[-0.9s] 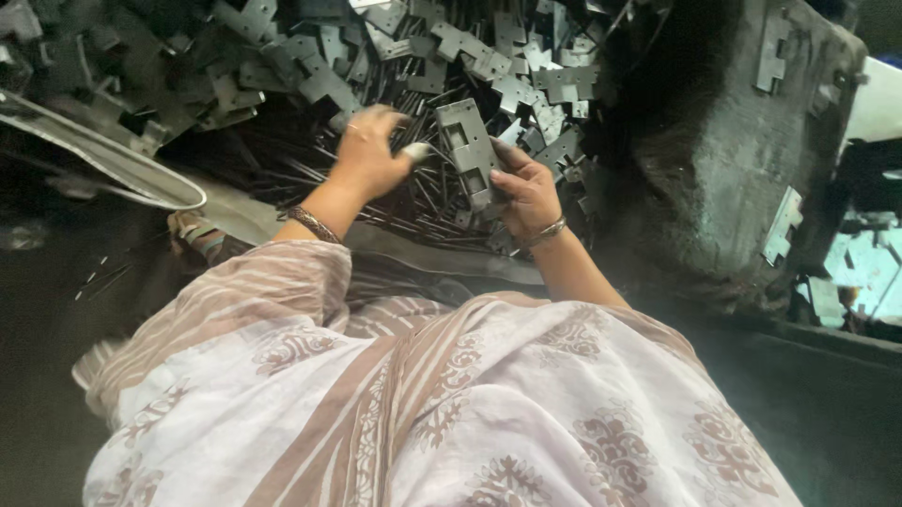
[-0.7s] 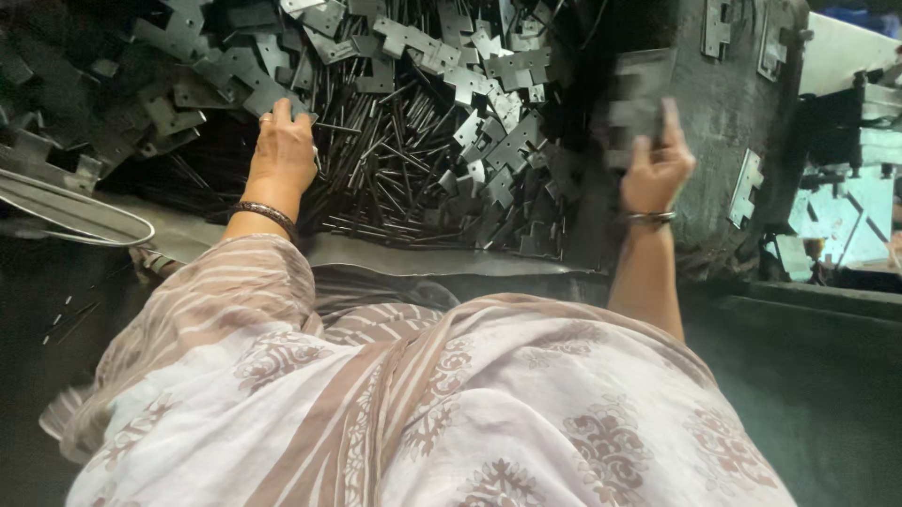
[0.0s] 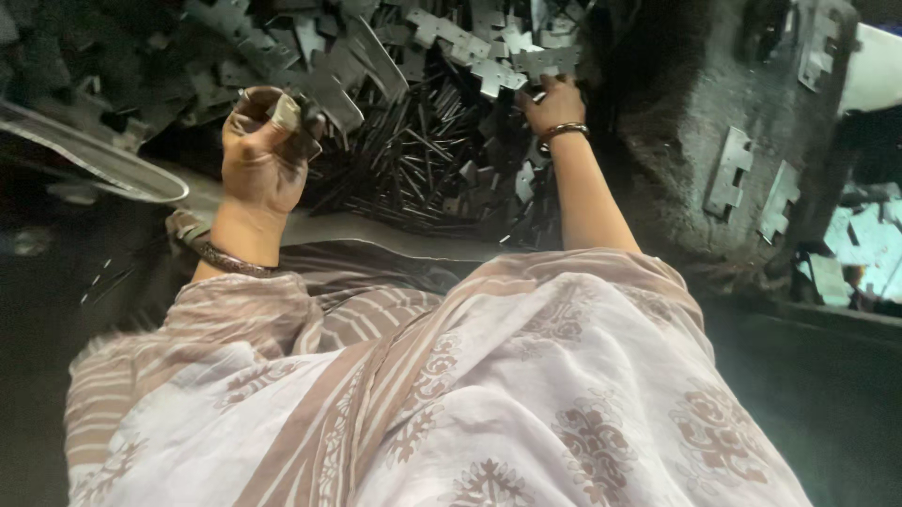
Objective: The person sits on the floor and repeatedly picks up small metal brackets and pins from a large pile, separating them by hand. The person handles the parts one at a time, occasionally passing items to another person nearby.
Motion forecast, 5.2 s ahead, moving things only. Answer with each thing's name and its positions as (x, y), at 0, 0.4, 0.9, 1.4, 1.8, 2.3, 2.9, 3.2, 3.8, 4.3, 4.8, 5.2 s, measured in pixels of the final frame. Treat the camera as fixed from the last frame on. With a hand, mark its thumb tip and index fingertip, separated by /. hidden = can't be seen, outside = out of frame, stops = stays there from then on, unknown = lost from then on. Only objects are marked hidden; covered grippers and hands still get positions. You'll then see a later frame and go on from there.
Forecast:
notched steel hinge leaf: (352, 73) (260, 71) (346, 168) (358, 139) (374, 171) (602, 114) hidden hidden hidden hidden hidden hidden
notched steel hinge leaf: (547, 62) (547, 62) (534, 121) (507, 148) (397, 161) (628, 110) hidden hidden hidden hidden hidden hidden
long U-shaped metal strip: (93, 152) (93, 152) (93, 152) (93, 152) (93, 152) (93, 152) (93, 152) (93, 152) (93, 152) outside (104, 63) outside
left hand: (291, 100)/(280, 89) (309, 108)/(302, 89) (351, 174)/(355, 163) (355, 152)/(360, 137) (362, 161)/(388, 144) (373, 161)/(374, 129) (160, 189)/(163, 174) (135, 220)/(144, 211) (74, 288)/(79, 280) (153, 250)/(157, 248) (178, 272)/(180, 271) (130, 312)/(139, 299)
right hand: (511, 92)/(535, 70) (509, 93)/(518, 79) (569, 88)/(562, 91) (510, 120)/(496, 121) (405, 168)/(403, 111) (630, 140)/(637, 107) (593, 49)/(614, 20) (226, 58)/outside (97, 83)/outside (118, 62)/(102, 14) (272, 58)/(266, 49) (311, 4)/outside

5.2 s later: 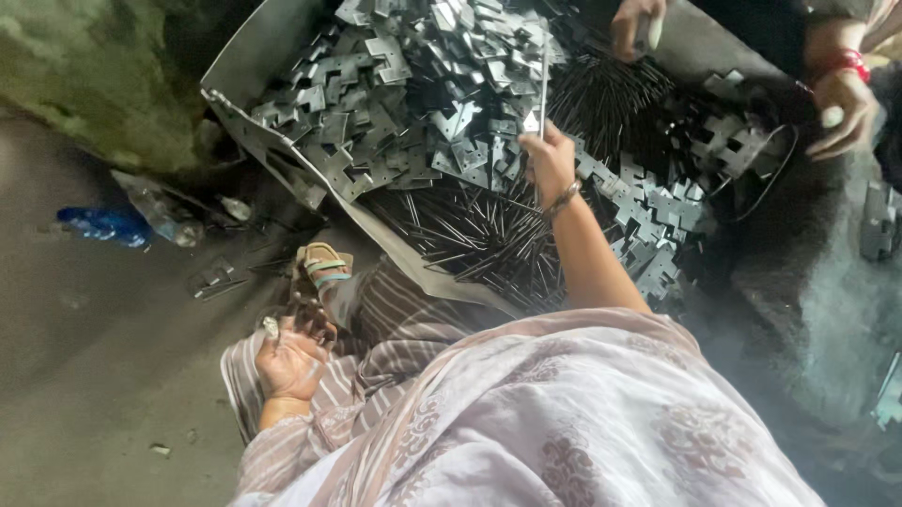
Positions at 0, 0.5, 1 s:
long U-shaped metal strip: (543, 96) (547, 60) (524, 67)
left hand: (276, 324)/(286, 315) (288, 308)/(310, 292) (302, 297)/(323, 275)
right hand: (519, 135)/(521, 127) (514, 90)/(542, 81) (499, 112)/(537, 83)

